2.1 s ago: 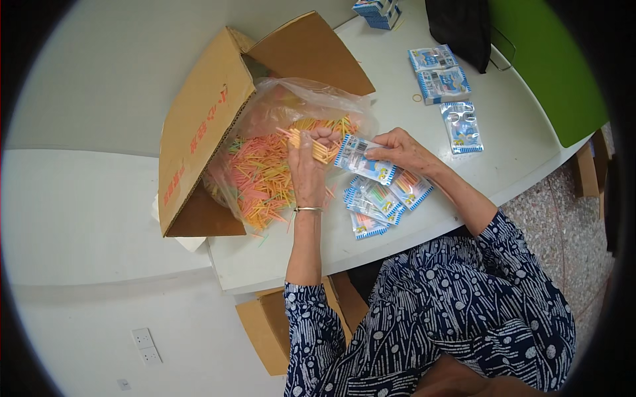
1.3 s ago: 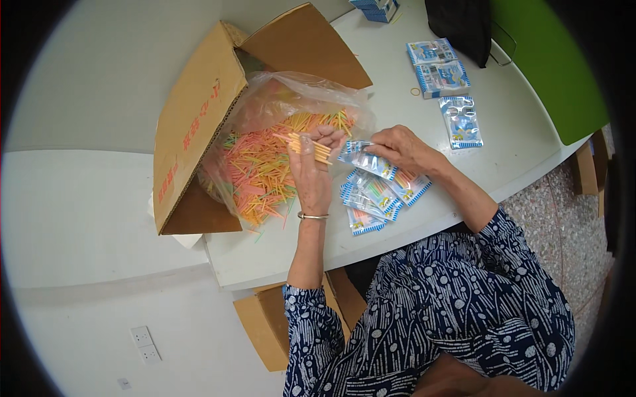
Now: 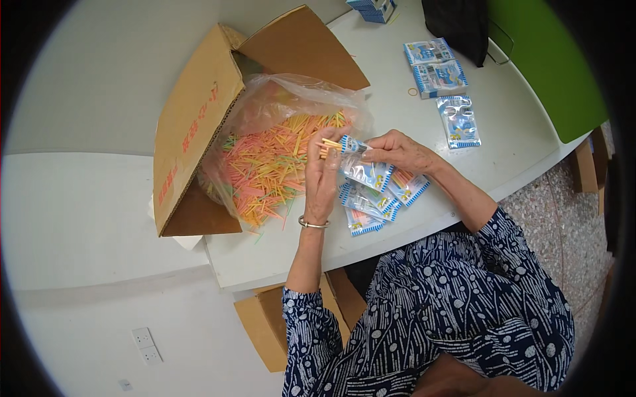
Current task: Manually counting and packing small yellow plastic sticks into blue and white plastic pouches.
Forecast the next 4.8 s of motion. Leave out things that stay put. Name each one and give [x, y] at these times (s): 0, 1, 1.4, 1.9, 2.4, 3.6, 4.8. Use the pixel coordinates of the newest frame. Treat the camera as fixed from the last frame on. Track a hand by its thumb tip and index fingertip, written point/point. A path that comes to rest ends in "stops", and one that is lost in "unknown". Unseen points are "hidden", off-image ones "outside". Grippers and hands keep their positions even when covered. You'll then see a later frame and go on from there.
blue and white plastic pouch: [364, 164] [385, 163] [396, 165] [416, 186] stops
bunch of yellow and pink sticks: [333, 148] [385, 175] [395, 175] [404, 170] [404, 170] hidden hidden
blue and white plastic pouch: [458, 122] [458, 122] [458, 122] [459, 121] [461, 117] [385, 151] [389, 158]
bunch of yellow and pink sticks: hidden hidden hidden hidden hidden [289, 135] [337, 130]
left hand: [334, 148]/[340, 131] [383, 155]/[374, 132] [395, 158]/[387, 137] [331, 133]/[319, 123] [308, 119]/[303, 115] [288, 128]/[288, 126] [328, 126]/[338, 119]
right hand: [365, 157]/[357, 163] [389, 169]/[388, 172] [402, 172]/[403, 176] [462, 120]/[475, 112] [471, 111]/[476, 103] [390, 141]/[395, 150] [387, 150]/[386, 161]

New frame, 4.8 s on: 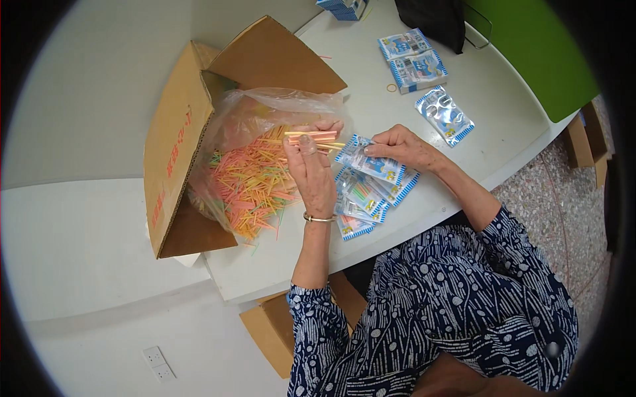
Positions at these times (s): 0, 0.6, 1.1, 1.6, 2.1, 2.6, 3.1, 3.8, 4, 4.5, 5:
blue and white plastic pouch: [371, 161] [374, 167] [372, 170] [364, 158] [375, 164] [397, 169] [403, 173] [392, 164] [389, 166] [377, 177] [356, 203]
bunch of yellow and pink sticks: [313, 140] [319, 149] [338, 149] [336, 139] [373, 171] [395, 176] [403, 177] [396, 163] [394, 164] [381, 177] [361, 202]
stack of filled blue and white pouches: [364, 198] [364, 198] [364, 198] [364, 198] [364, 198] [364, 198] [364, 198] [364, 198] [364, 198] [353, 196] [337, 216]
left hand: [304, 137]/[313, 128] [314, 146]/[321, 138] [335, 152]/[342, 139] [322, 135]/[325, 122] [363, 151]/[354, 126] [387, 160]/[383, 141] [391, 158]/[383, 133] [336, 239]/[328, 232] [338, 230]/[331, 224] [352, 201]/[343, 195] [350, 206]/[335, 196]
right hand: [368, 153]/[369, 163] [370, 160]/[365, 168] [368, 160]/[365, 169] [365, 149]/[360, 158] [375, 164]/[369, 166] [395, 174]/[391, 173] [398, 172]/[395, 172] [397, 163]/[401, 149] [397, 164]/[401, 151] [386, 179]/[387, 169] [368, 204]/[368, 193]

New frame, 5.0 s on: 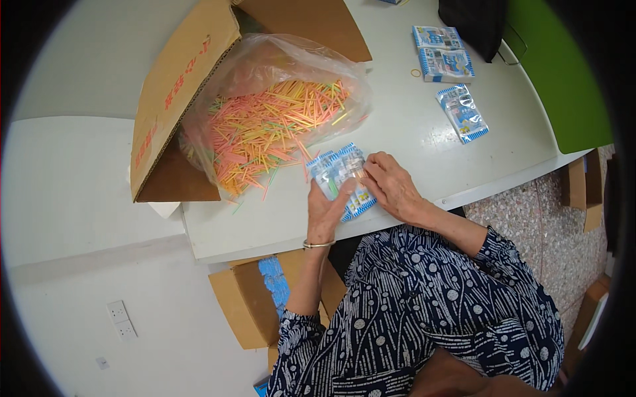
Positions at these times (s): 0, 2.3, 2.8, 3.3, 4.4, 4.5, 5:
stack of filled blue and white pouches: [343, 181] [216, 295] [285, 322] hidden hidden hidden hidden
blue and white plastic pouch: [462, 113] [462, 113] [462, 113] [462, 113] [363, 174] [358, 171] [356, 161]
left hand: [348, 178]/[333, 166] [239, 274]/[226, 270] [299, 317]/[287, 315] [309, 314]/[295, 316] [331, 187]/[318, 169] [337, 176]/[330, 163] [316, 142]/[316, 136]
right hand: [367, 181]/[368, 169] [383, 196]/[363, 129] [379, 187]/[356, 133] [388, 174]/[378, 128] [366, 170]/[362, 152] [360, 172]/[358, 156] [360, 160]/[367, 159]

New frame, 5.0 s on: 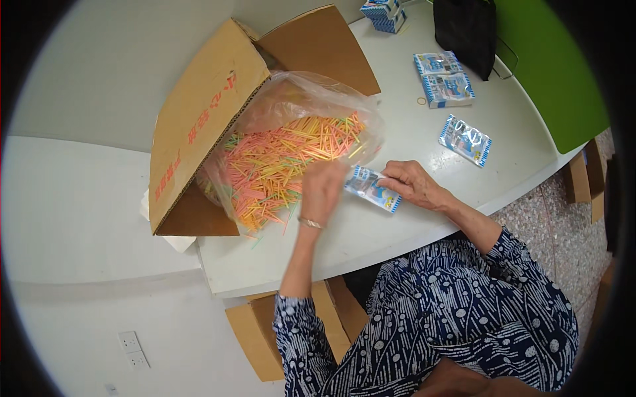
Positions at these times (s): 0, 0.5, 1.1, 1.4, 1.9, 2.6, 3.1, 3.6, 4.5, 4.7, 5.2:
blue and white plastic pouch: [374, 189] [372, 189] [374, 180] [374, 177] [382, 184] [388, 179] [386, 182] [387, 181] [388, 158] [394, 146] [413, 129]
bunch of yellow and pink sticks: hidden hidden [278, 126] [304, 150] [335, 161] [313, 145] [328, 152] [352, 173] [393, 191] stops
left hand: [338, 172]/[337, 166] [311, 127]/[309, 128] [281, 129]/[283, 129] [301, 139]/[308, 139] [333, 154]/[342, 149] [309, 141]/[314, 139] [322, 140]/[339, 135] [355, 167]/[361, 159] [371, 194]/[355, 173] [404, 225]/[387, 193] [417, 201]/[405, 174]
right hand: [380, 187]/[387, 185] [381, 183]/[385, 183] [380, 175]/[383, 182] [383, 171]/[382, 177] [392, 179]/[397, 185] [393, 172]/[398, 181] [394, 177]/[400, 183] [396, 178]/[394, 181] [402, 154]/[399, 157] [409, 144]/[410, 152] [427, 131]/[420, 133]

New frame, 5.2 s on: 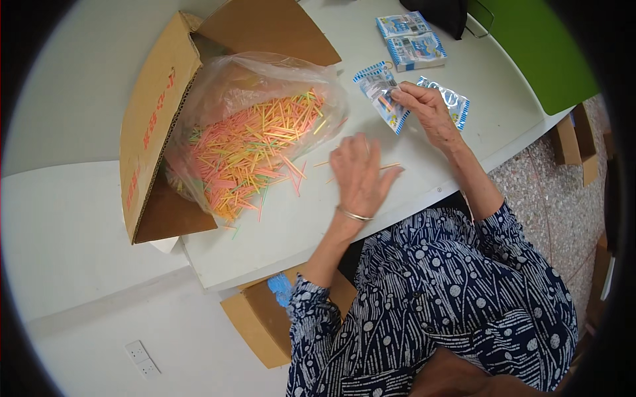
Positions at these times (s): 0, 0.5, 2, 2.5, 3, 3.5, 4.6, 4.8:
blue and white plastic pouch: [383, 96] [361, 136] [361, 162] [359, 161] [338, 141] [305, 153] [345, 177] [343, 178]
bunch of yellow and pink sticks: [362, 167] [307, 160] [299, 170] [286, 166] [284, 175] [329, 198] [272, 152] [274, 151]
left hand: [393, 171]/[376, 144] [320, 170]/[313, 163] [312, 168]/[287, 168] [292, 174]/[286, 165] [282, 183]/[280, 175] [334, 167]/[337, 163] [275, 137]/[278, 135] [280, 137]/[282, 136]
right hand: [396, 96]/[388, 99] [374, 130]/[369, 132] [371, 157]/[379, 162] [370, 155]/[373, 160] [342, 141]/[341, 147] [314, 147]/[306, 150] [354, 172]/[353, 179] [352, 174]/[351, 180]

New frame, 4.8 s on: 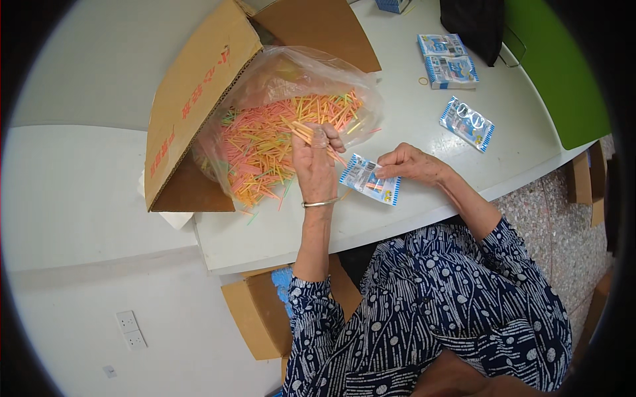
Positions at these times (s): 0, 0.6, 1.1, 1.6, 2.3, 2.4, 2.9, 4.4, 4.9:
blue and white plastic pouch: [370, 180] [371, 180] [370, 180] [372, 176] [369, 169] [367, 166] [367, 168] stops
bunch of yellow and pink sticks: [314, 140] [322, 156] [326, 144] [335, 157] [341, 156] [337, 153] [369, 170] stops
left hand: [319, 129]/[321, 129] [323, 146]/[325, 145] [330, 133]/[336, 132] [341, 149]/[347, 147] [339, 154]/[343, 142] [332, 153]/[338, 141] [326, 157]/[318, 145] [300, 174]/[299, 166] [298, 157]/[299, 156]
right hand: [379, 176]/[376, 183] [379, 176]/[374, 181] [380, 177]/[376, 183] [380, 173]/[371, 177] [376, 162]/[365, 160] [376, 161]/[365, 159] [375, 160]/[363, 158] [375, 174]/[370, 173] [375, 173]/[370, 173]

